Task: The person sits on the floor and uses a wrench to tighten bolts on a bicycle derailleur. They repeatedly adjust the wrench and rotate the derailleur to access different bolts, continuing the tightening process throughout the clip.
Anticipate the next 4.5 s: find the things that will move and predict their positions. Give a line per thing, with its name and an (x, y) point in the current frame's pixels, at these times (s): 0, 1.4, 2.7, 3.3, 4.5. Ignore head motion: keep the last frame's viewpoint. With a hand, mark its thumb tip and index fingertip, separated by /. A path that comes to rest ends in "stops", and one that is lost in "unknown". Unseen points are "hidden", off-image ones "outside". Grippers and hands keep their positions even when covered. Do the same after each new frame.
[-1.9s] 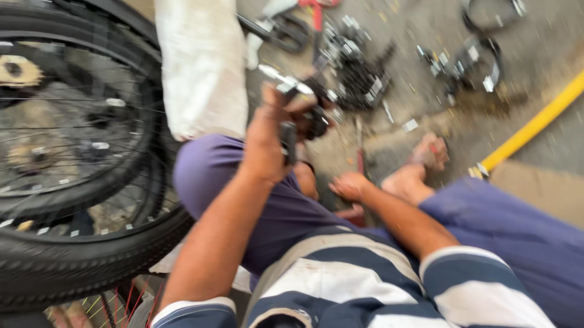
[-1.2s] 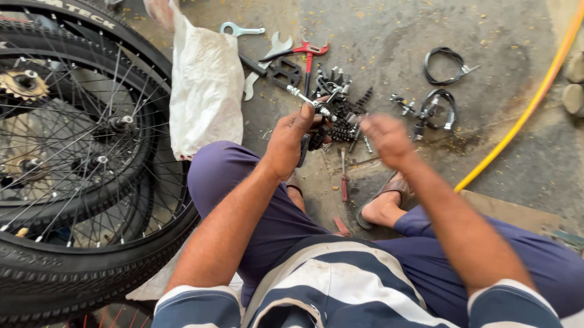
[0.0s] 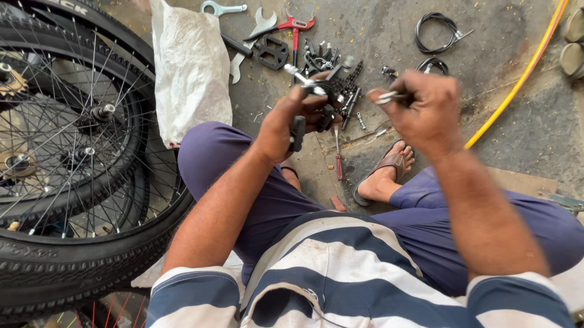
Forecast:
small silver wrench: (391, 97) (383, 107) (350, 145) (358, 156) (350, 142)
black bicycle brake caliper: (321, 98) (325, 88) (341, 135) (342, 149) (339, 138)
left hand: (297, 90)/(328, 77) (290, 100)/(325, 76) (332, 155)/(339, 112) (341, 169)/(353, 138) (332, 162)/(343, 116)
right hand: (370, 97)/(382, 100) (362, 111)/(353, 104) (345, 150)/(339, 156) (363, 159)/(362, 147) (351, 150)/(345, 151)

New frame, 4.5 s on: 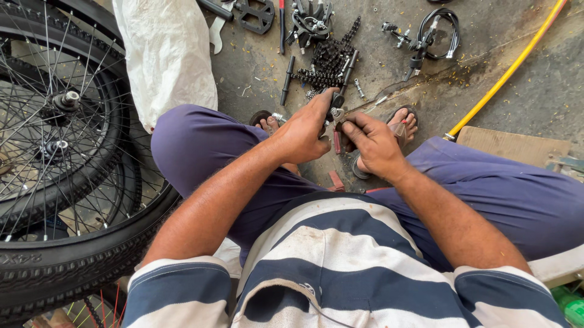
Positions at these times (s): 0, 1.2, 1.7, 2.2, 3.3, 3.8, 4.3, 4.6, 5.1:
small silver wrench: (343, 120) (348, 131) (346, 121) (351, 127) (343, 116) (362, 102) (361, 101) (369, 95) (359, 103)
black bicycle brake caliper: (332, 114) (334, 126) (333, 123) (330, 113) (332, 122) (334, 107) (342, 111) (340, 98) (343, 98)
left hand: (326, 141)/(335, 88) (327, 149)/(335, 83) (330, 150)/(338, 77) (331, 136)/(334, 75) (333, 147)/(336, 72) (330, 91)/(344, 89) (340, 86)/(353, 88) (332, 82)/(345, 76) (348, 91)/(355, 81)
right hand: (345, 126)/(340, 128) (349, 133)/(342, 110) (338, 134)/(338, 104) (347, 127)/(346, 109) (343, 126)/(338, 106) (351, 104)/(355, 92) (352, 97)/(359, 90) (364, 106)/(371, 90) (371, 91)/(372, 87)

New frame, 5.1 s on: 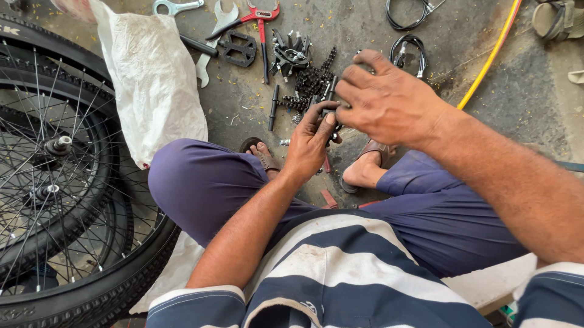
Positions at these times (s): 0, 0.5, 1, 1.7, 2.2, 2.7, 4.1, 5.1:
small silver wrench: (344, 126) (337, 132) (346, 129) (359, 124) (347, 124) (350, 123) (381, 119) (350, 130)
left hand: (333, 116)/(338, 106) (330, 114)/(334, 107) (343, 123)/(344, 114) (340, 116)/(341, 109) (328, 110)/(336, 112) (329, 111)/(335, 108) (310, 106)/(321, 103) (321, 106)/(339, 110)
right hand: (354, 116)/(355, 113) (342, 135)/(341, 133) (361, 125)/(365, 120) (365, 129)/(372, 123) (352, 126)/(366, 123) (357, 129)/(366, 123) (368, 121)/(371, 117) (337, 131)/(332, 134)

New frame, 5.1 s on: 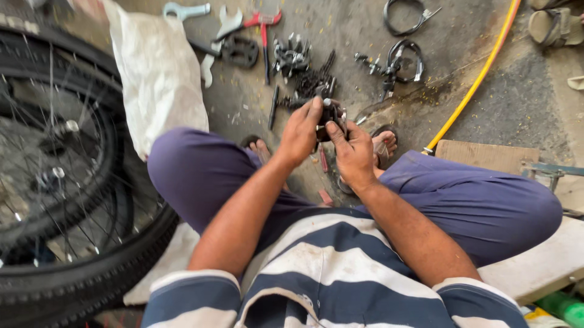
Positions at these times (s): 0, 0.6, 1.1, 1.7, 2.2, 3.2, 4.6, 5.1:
small silver wrench: (342, 123) (341, 129) (359, 142) (319, 153) (331, 122) (351, 119) (351, 124) (353, 136)
black bicycle brake caliper: (328, 118) (330, 122) (332, 152) (316, 143) (323, 140) (341, 137) (338, 130) (339, 136)
left hand: (314, 99)/(332, 104) (338, 140)/(323, 116) (326, 172)/(332, 144) (329, 156)/(330, 132) (340, 154)/(335, 123) (350, 158)/(342, 113) (348, 151)/(337, 112) (344, 157)/(340, 117)
right hand: (330, 124)/(326, 128) (347, 129)/(350, 131) (365, 154)/(375, 140) (335, 152)/(326, 138) (334, 132)/(342, 114) (342, 126)/(356, 106) (356, 126)/(360, 122) (357, 139)/(359, 141)

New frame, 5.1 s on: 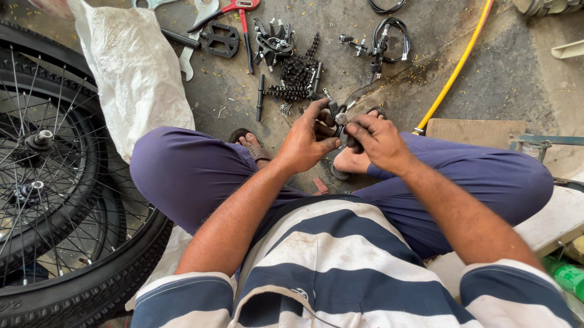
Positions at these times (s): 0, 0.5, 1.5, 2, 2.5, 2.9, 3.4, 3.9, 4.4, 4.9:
small silver wrench: (345, 122) (342, 122) (346, 110) (343, 114) (340, 117) (335, 115) (336, 107) (329, 110) (332, 111) (338, 113)
black bicycle brake caliper: (330, 123) (332, 128) (319, 120) (320, 121) (323, 121) (313, 119) (312, 110) (307, 105) stops
left hand: (337, 145)/(330, 104) (340, 147)/(335, 106) (311, 96)/(325, 99) (318, 101)/(327, 107) (325, 106)/(328, 111) (324, 106)/(326, 109) (324, 98)/(326, 97) (316, 95)/(319, 94) (326, 102)/(327, 99) (332, 106)/(330, 104)
right hand: (349, 125)/(351, 127) (339, 127)/(352, 105) (353, 112)/(355, 107) (344, 106)/(346, 100) (348, 123)/(356, 113) (344, 118)/(353, 112) (342, 111)/(353, 104) (329, 109)/(333, 112) (338, 113)/(351, 106) (346, 115)/(360, 111)

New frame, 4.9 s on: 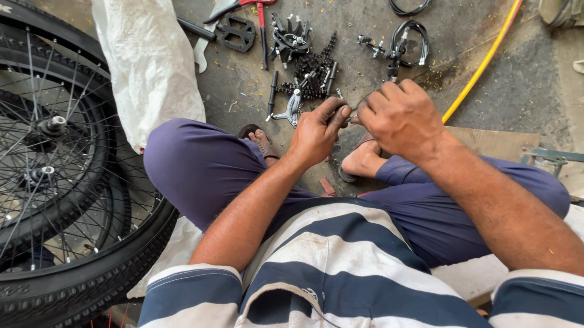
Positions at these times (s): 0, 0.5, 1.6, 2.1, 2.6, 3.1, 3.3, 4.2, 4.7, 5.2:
small silver wrench: (354, 118) (354, 119) (360, 96) (334, 114) (346, 95) (343, 114) (333, 112) (363, 92) (379, 118) hidden
black bicycle brake caliper: (321, 109) (324, 115) (326, 126) (317, 132) (281, 90) (222, 83) (229, 86) stops
black bicycle brake caliper: (290, 39) (290, 39) (290, 39) (290, 39) (290, 39) (290, 39) (290, 39) (325, 89) (313, 89) (331, 87)
left hand: (348, 109)/(346, 107) (341, 105)/(341, 106) (300, 81)/(293, 77) (329, 109)/(286, 82) (284, 53)/(247, 64) (233, 52)/(180, 81) (284, 45)/(248, 34) (335, 81)/(325, 76) (312, 86)/(306, 76) (329, 121)/(314, 81)
right hand: (362, 120)/(377, 117) (353, 128)/(373, 120) (356, 100)/(348, 104) (320, 123)/(320, 119) (343, 94)/(338, 99) (330, 109)/(334, 115) (326, 112)/(332, 118) (353, 92)/(345, 86) (364, 114)/(354, 118) (381, 106)/(368, 101)

